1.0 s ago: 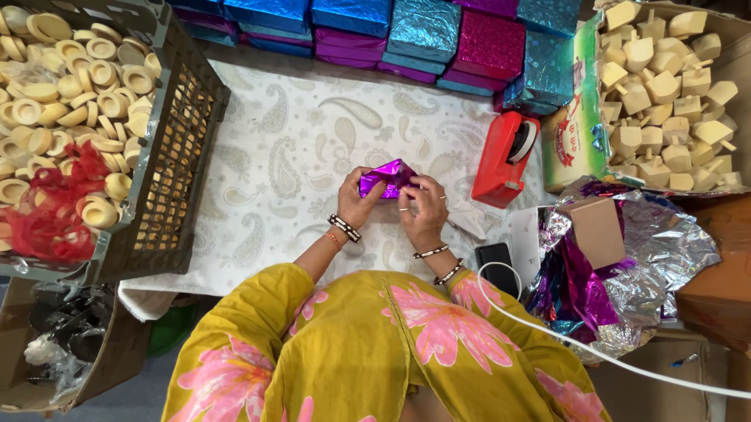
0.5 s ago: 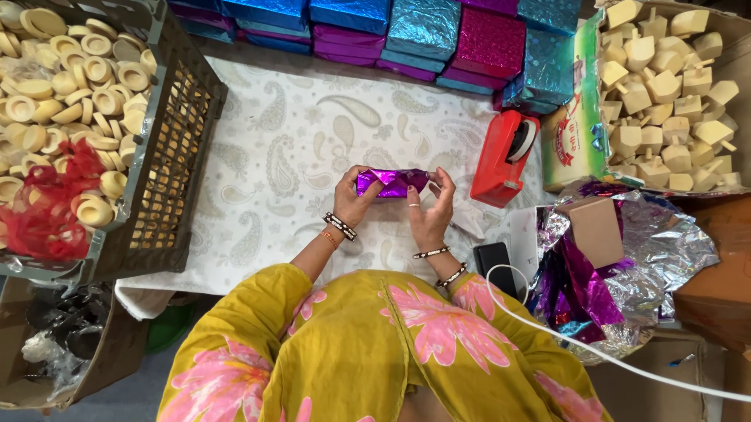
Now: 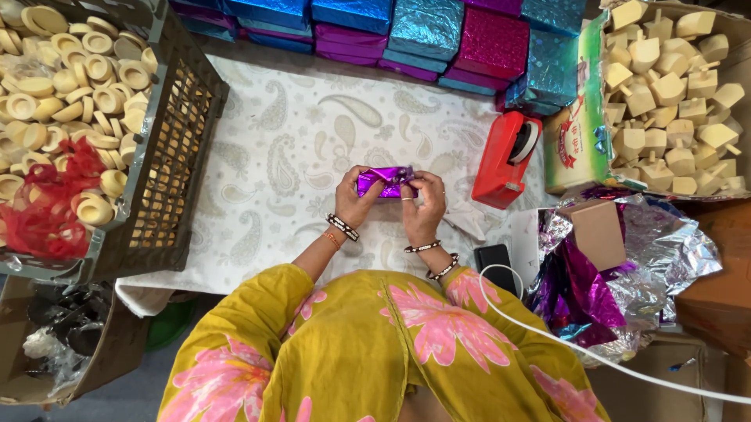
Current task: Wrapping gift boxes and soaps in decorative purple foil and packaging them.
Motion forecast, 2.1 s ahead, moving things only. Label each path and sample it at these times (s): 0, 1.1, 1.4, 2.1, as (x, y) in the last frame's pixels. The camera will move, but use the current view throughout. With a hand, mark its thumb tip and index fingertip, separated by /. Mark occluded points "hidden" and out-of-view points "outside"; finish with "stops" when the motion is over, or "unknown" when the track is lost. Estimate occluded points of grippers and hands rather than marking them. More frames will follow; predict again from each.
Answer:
right hand: (403, 186)/(411, 184) (411, 170)/(411, 165) (434, 174)/(453, 158) (409, 188)/(413, 183)

